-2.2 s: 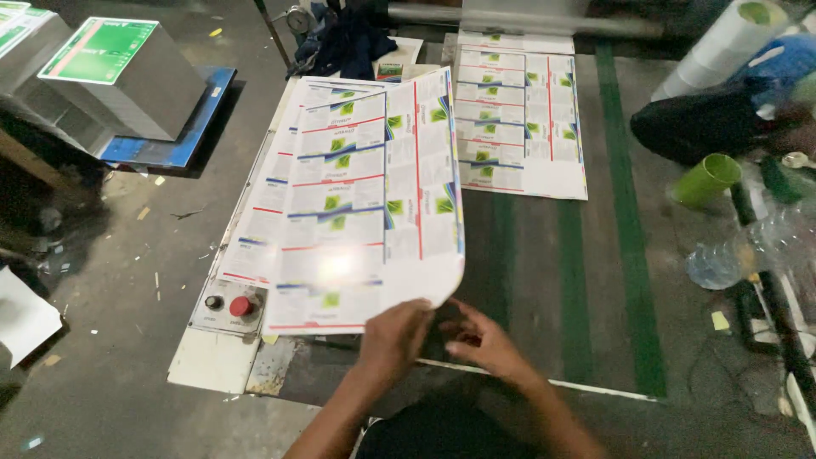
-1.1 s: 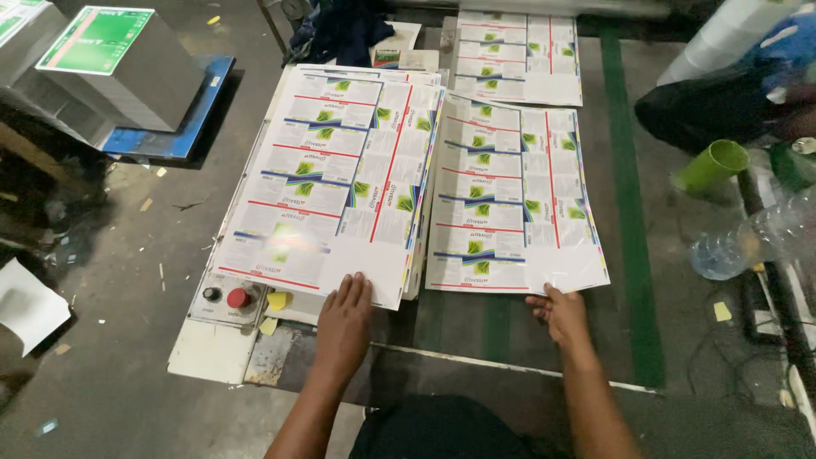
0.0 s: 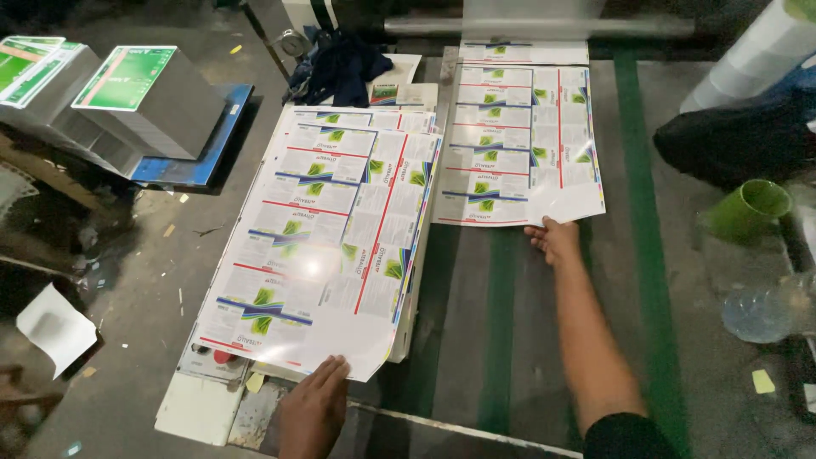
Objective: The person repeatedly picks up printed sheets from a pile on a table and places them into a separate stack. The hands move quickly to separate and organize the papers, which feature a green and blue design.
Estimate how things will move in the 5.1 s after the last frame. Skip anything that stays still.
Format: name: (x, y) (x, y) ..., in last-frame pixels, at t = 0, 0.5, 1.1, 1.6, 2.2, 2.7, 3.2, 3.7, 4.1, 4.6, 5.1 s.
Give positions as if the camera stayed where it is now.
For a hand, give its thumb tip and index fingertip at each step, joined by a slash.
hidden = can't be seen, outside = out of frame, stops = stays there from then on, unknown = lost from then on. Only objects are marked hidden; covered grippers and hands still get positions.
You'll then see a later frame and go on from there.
printed label sheet: (520, 140) (507, 106) (507, 106) (507, 106) (507, 106) hidden hidden hidden hidden hidden hidden
printed label sheet: (329, 240) (320, 273) (321, 429) (452, 310) (490, 141) (370, 164) (370, 164) (370, 164) (370, 164) (370, 164) hidden
printed label sheet: hidden (242, 263) (242, 263) (273, 253) (281, 216) (250, 243) (232, 356) (463, 276) (517, 219) (507, 120) (453, 79)
printed label sheet: hidden hidden hidden hidden hidden hidden (221, 244) (298, 237) (317, 242) (312, 229) (291, 218)
left hand: (341, 383)/(343, 368) (384, 379)/(389, 362) (382, 382)/(377, 358) (335, 349)/(324, 317) (333, 334)/(339, 316) (333, 348)/(334, 343) (401, 414)/(406, 386) (347, 373)/(326, 321) (326, 354)/(334, 335) (333, 359)/(339, 337) (322, 335)/(320, 316)
right hand: (545, 218)/(542, 214) (468, 313)/(463, 295) (546, 358)/(539, 354) (599, 342)/(593, 335) (586, 210)/(583, 207) (537, 313)/(548, 293) (427, 369)/(422, 357) (577, 354)/(581, 342) (599, 287)/(600, 280) (579, 191)/(583, 184) (523, 231)/(525, 221)

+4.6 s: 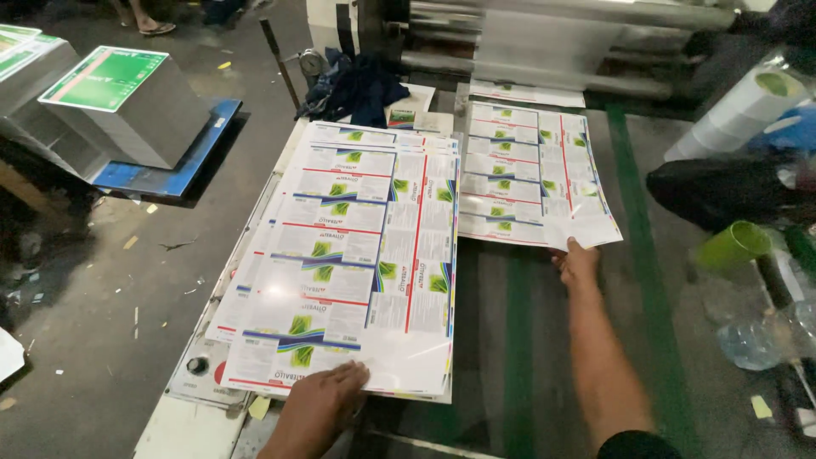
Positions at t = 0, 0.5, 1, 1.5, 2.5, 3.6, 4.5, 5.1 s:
printed label sheet: (533, 171) (531, 137) (531, 137) (531, 137) hidden hidden hidden hidden
printed label sheet: (354, 261) (345, 249) (496, 285) (541, 257) (532, 136) (532, 136) (532, 136) hidden
printed label sheet: hidden hidden (330, 260) (341, 268) (399, 322) (526, 283) (519, 230) (519, 230)
printed label sheet: hidden hidden hidden hidden (284, 234) (347, 243) (339, 249) (437, 290)
left hand: (354, 397)/(361, 373) (349, 370)/(350, 351) (475, 421)/(477, 383) (357, 404)/(367, 367) (475, 445)/(481, 412) (356, 383)/(359, 355) (356, 361)/(354, 345) (425, 426)/(426, 397)
right hand: (571, 236)/(574, 230) (529, 271)/(528, 261) (539, 372)/(537, 360) (576, 340)/(573, 331) (499, 407)/(493, 415) (590, 371)/(588, 364) (547, 370)/(539, 356) (541, 381)/(541, 368)

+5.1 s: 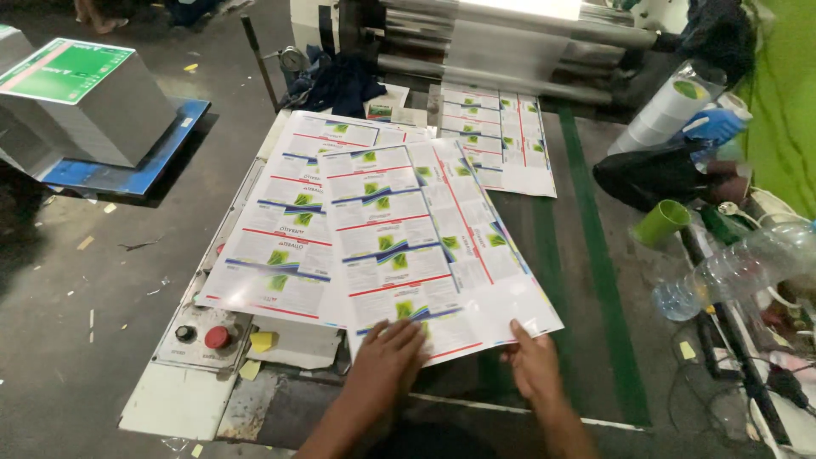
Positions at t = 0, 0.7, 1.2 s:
printed label sheet: (427, 245) (508, 263) (503, 180)
printed label sheet: (300, 210) (332, 215) (345, 208)
left hand: (424, 359)/(422, 336) (349, 334)/(350, 313) (355, 331)/(359, 312)
right hand: (515, 323)/(515, 315) (569, 344)/(569, 340) (542, 246)/(539, 242)

